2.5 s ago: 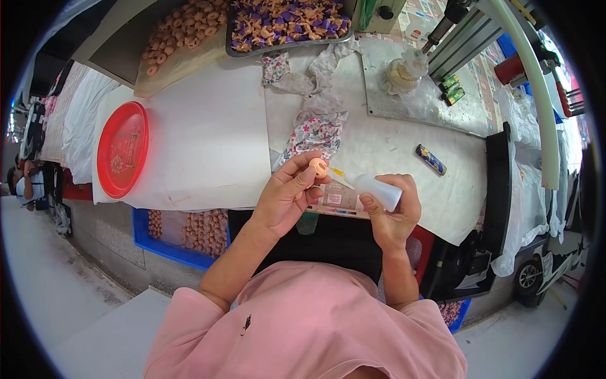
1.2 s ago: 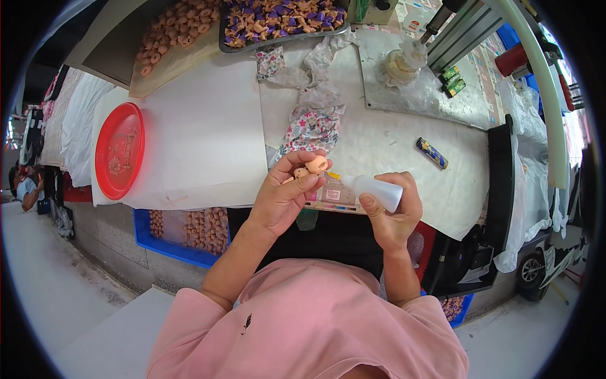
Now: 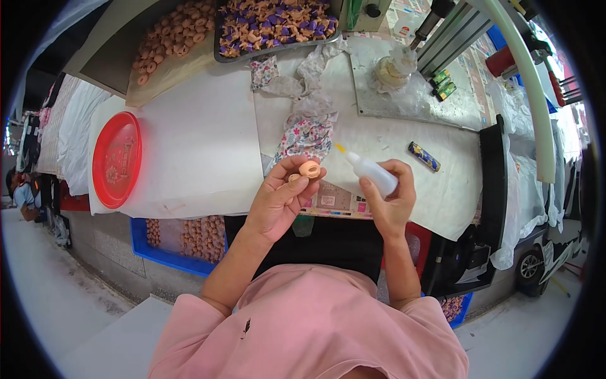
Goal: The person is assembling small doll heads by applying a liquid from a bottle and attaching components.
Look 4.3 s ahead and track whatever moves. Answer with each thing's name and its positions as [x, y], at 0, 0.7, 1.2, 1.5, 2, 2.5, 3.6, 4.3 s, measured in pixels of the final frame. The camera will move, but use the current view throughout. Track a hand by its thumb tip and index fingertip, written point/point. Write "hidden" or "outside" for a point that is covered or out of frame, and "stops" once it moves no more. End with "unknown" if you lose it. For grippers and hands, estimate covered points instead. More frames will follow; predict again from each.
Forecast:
white squeeze bottle with yellow nozzle: [373, 174] [356, 139] [359, 146] stops
peach doll head: [310, 170] [249, 157] [220, 170] [229, 176] [289, 189] [347, 220] [344, 207] [353, 217]
peach doll head: [294, 179] [247, 174] [219, 189] [227, 196] [290, 211] [345, 242] [325, 214] [335, 221]
peach doll head: hidden [240, 189] [211, 204] [220, 211] [281, 229] [333, 259] [315, 222] hidden
purple and peach doll body: hidden hidden hidden hidden hidden [434, 198] [361, 199] [368, 210]
left hand: [303, 178]/[304, 159] [232, 155]/[254, 145] [200, 172]/[222, 156] [210, 180]/[225, 160] [270, 194]/[289, 171] [333, 222]/[349, 217] [340, 216]/[343, 192] [353, 224]/[352, 205]
right hand: [364, 179]/[380, 167] [339, 138]/[346, 123] [269, 7]/outside outside [321, 7]/[321, 6] [441, 212]/[424, 177] [364, 209]/[365, 194] [371, 218]/[377, 213]

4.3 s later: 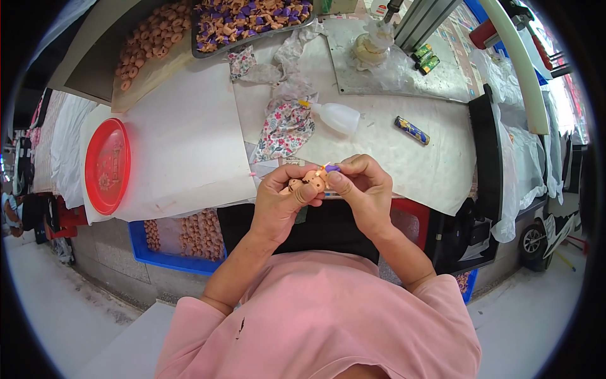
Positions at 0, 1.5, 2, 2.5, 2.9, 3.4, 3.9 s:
peach doll head: [315, 180] [316, 201] [312, 202] [332, 202] [336, 200] [339, 207] [370, 159]
purple and peach doll body: [330, 171] [317, 185] [311, 187] [327, 188] [330, 185] [333, 191] [364, 140]
assembled purple and peach doll: hidden hidden hidden [504, 104] [549, 198] [532, 208] [532, 202]
left hand: [314, 186]/[314, 169] [310, 203]/[313, 192] [306, 207]/[313, 186] [326, 206]/[329, 189] [329, 202]/[334, 182] [332, 209]/[338, 188] [365, 162]/[367, 143]

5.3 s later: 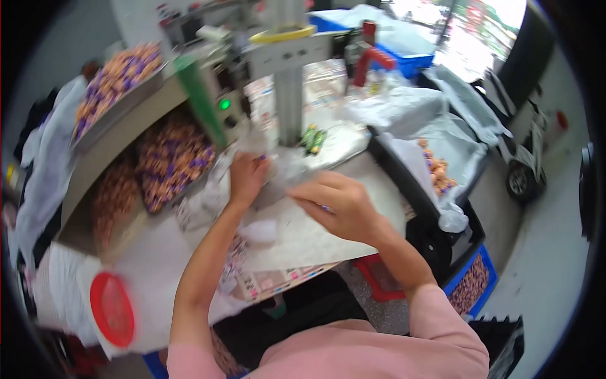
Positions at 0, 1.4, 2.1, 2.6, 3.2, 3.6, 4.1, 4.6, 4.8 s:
white squeeze bottle with yellow nozzle: [259, 231] [259, 231] [259, 231] [265, 227] [294, 251] [289, 255] [285, 256] [285, 260] [281, 262]
peach doll head: hidden hidden [216, 243] [221, 268] [228, 268] stops
long white press lever: [213, 34] [243, 38] [280, 118] stops
left hand: [266, 164]/[260, 162] [261, 165]/[247, 171] [214, 241]/[219, 227] [216, 274]/[217, 256] [224, 274]/[224, 259] [225, 273]/[225, 259] stops
right hand: [305, 203]/[296, 193] outside [260, 191]/[266, 144] [248, 245]/[246, 228] [254, 275]/[261, 256] [252, 277]/[260, 257] [252, 274]/[259, 257] [256, 276]/[263, 260] [254, 278]/[261, 261]

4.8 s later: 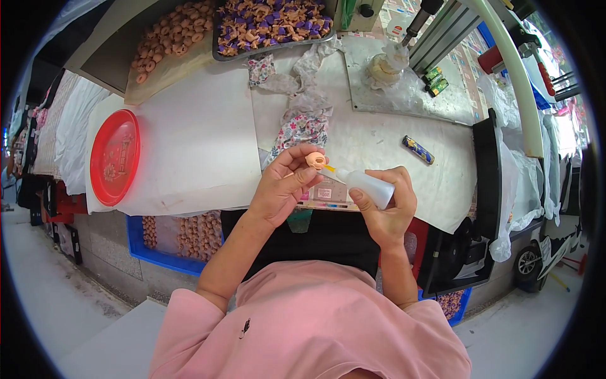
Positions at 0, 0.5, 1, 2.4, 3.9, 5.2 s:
white squeeze bottle with yellow nozzle: [370, 188] [372, 189] [375, 190] [341, 136] stops
peach doll head: [316, 160] [316, 160] [317, 160] [266, 160] [289, 170] [308, 182]
purple and peach doll body: hidden hidden hidden hidden [313, 161] [321, 182]
left hand: [313, 169]/[314, 148] [313, 170]/[314, 148] [314, 170]/[316, 149] [261, 171]/[265, 147] [281, 173]/[288, 156] [307, 186]/[313, 172]
right hand: [351, 191]/[370, 176] [353, 191]/[371, 176] [357, 190]/[375, 177] [313, 81]/[310, 61] [315, 166]/[311, 146] [327, 187]/[326, 169]

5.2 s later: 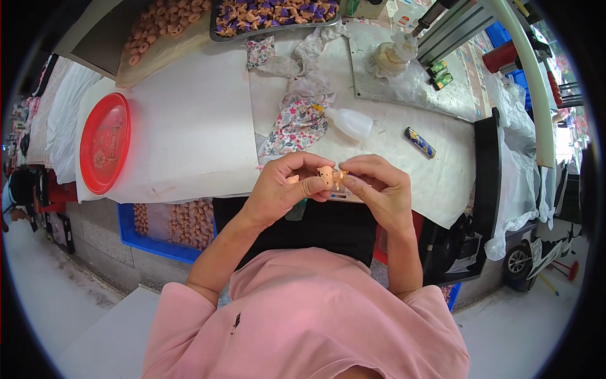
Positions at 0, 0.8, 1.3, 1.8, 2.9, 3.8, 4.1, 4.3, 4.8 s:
peach doll head: hidden hidden hidden [418, 59] [536, 197] hidden hidden hidden hidden
peach doll head: [325, 176] [333, 176] [318, 164] [322, 174] [336, 125] [412, 58] [417, 63] [415, 62] [421, 70]
peach doll head: [293, 179] [304, 185] hidden hidden hidden hidden hidden hidden hidden
purple and peach doll body: hidden hidden hidden [429, 59] [541, 201] hidden hidden hidden hidden
purple and peach doll body: [340, 177] [345, 180] [327, 151] [330, 159] [334, 109] [414, 47] [423, 58] [424, 59] [427, 62]
left hand: [326, 182]/[330, 165] [334, 179]/[335, 165] [310, 164]/[317, 155] [313, 171]/[324, 162] [336, 129]/[337, 115] [421, 65]/[410, 54] [423, 67]/[415, 52] [421, 67]/[415, 51] [434, 68]/[418, 57]
right hand: [346, 182]/[346, 163] [348, 173]/[346, 160] [427, 98]/[418, 93] unknown

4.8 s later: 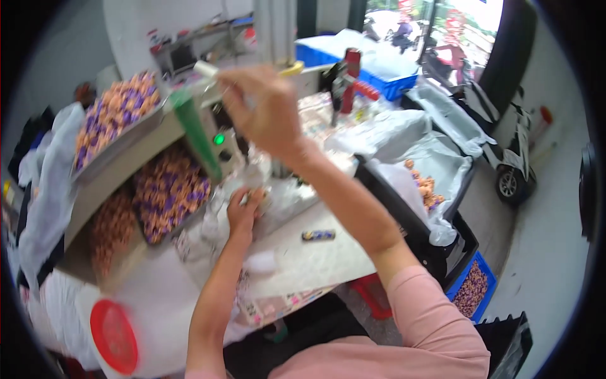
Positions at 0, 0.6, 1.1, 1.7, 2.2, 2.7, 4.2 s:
white squeeze bottle with yellow nozzle: [260, 262] [260, 262] [260, 262] [260, 262] [260, 262] [274, 257] [290, 278]
peach doll head: hidden hidden hidden hidden [224, 280] [224, 290] [235, 290]
long white press lever: [208, 70] [213, 63] [210, 81] [268, 156] [285, 150] stops
left hand: [261, 190]/[252, 188] [265, 195]/[256, 192] [256, 199]/[249, 191] [247, 208]/[238, 198] [219, 281]/[219, 269] [222, 295]/[219, 280] [234, 296]/[230, 284]
right hand: [228, 86]/[225, 73] [220, 58]/[233, 45] [192, 72]/[217, 56] [260, 201]/[256, 188] [247, 258]/[242, 243] [255, 273]/[257, 254] [261, 292]/[268, 277]

